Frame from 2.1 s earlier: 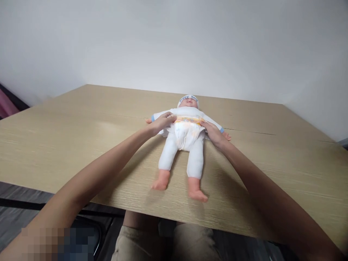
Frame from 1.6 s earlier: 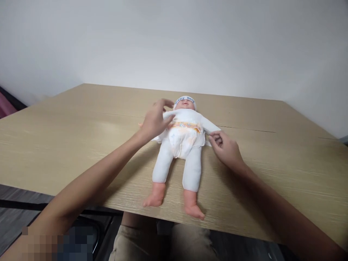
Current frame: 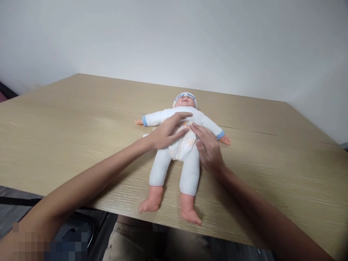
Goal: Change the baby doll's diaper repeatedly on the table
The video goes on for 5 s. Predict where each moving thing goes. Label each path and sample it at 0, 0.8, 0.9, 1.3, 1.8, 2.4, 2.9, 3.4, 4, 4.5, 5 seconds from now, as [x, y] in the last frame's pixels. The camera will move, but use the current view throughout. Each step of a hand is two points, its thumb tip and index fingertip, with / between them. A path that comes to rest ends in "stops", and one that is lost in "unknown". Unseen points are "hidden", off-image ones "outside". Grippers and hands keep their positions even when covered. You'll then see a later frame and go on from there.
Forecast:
white diaper with orange print: [182, 144] [179, 144] [179, 144] [178, 145] [179, 143] [174, 141] [181, 141] [181, 136] stops
left hand: [187, 131]/[193, 116] [155, 135]/[148, 136] [154, 133]/[147, 136] [170, 125]/[164, 131] [167, 119]/[168, 120] [165, 127]/[163, 123] [175, 158]/[171, 154] [173, 150]/[172, 151] [173, 150]/[171, 151] [178, 151]/[169, 143] [178, 149]/[172, 144]
right hand: [197, 139]/[189, 125] [162, 129]/[164, 127] [161, 131]/[165, 129] [165, 131]/[162, 114] [168, 122]/[163, 115] [180, 124]/[169, 118] [185, 161]/[187, 163] [185, 158]/[184, 154] [183, 160]/[183, 156] [187, 154]/[190, 150] [186, 156]/[183, 151]

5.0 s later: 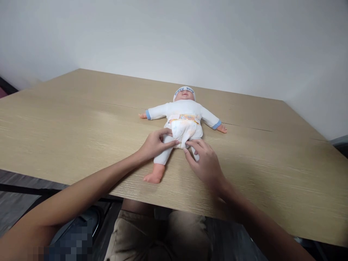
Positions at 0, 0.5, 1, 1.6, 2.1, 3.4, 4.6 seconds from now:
left hand: [180, 142]/[174, 137] [177, 138]/[175, 137] [177, 139]/[166, 131] [178, 142]/[176, 138] [176, 139]/[174, 137] [173, 133]/[172, 134] [173, 133]/[170, 135]
right hand: [187, 148]/[184, 144] [181, 153]/[185, 143] [189, 144]/[197, 140] [189, 147]/[188, 144] [189, 144]/[193, 140] [189, 145]/[189, 146] [189, 144]/[189, 145]

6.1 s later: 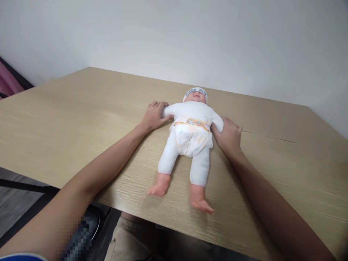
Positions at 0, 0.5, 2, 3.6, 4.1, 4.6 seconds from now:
baby doll in white outfit: [191, 133] [216, 171] outside outside outside outside
white diaper with orange print: [191, 138] [222, 175] outside outside outside [190, 237]
left hand: [172, 115]/[168, 107] [175, 143]/[159, 140] outside outside outside outside
right hand: [213, 123]/[217, 119] [225, 139]/[223, 133] outside outside outside [199, 258]/[203, 250]

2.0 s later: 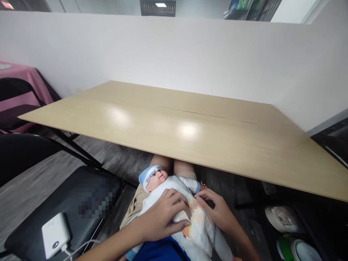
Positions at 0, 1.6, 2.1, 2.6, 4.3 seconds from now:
baby doll in white outfit: [179, 210] [180, 215] [176, 208] [168, 216] [165, 217]
white diaper with orange print: [199, 226] [215, 253] [213, 248] [188, 181] hidden
left hand: [189, 226]/[190, 216] [210, 231]/[206, 213] [217, 231]/[209, 206] [209, 253]/[203, 222] [209, 254]/[199, 222]
right hand: [197, 196]/[196, 199] [208, 237]/[218, 257] [219, 251]/[224, 252] [193, 183]/[196, 188] unknown

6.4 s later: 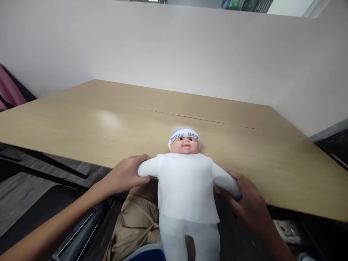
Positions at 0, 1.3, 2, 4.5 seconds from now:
baby doll in white outfit: [187, 203] [184, 132] [186, 127] [184, 123]
left hand: [150, 175]/[152, 165] [167, 116]/[159, 115] [168, 113]/[161, 105] [188, 219]/[183, 216]
right hand: [223, 184]/[224, 172] [202, 124]/[206, 124] [202, 120]/[206, 119] [197, 220]/[197, 218]

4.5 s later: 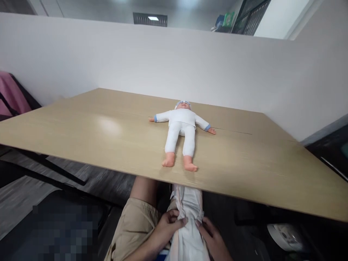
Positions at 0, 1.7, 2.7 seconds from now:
white diaper with orange print: [188, 221] [175, 224] [175, 190]
right hand: [197, 220]/[196, 219] [163, 192]/[168, 170] [165, 191]/[168, 169]

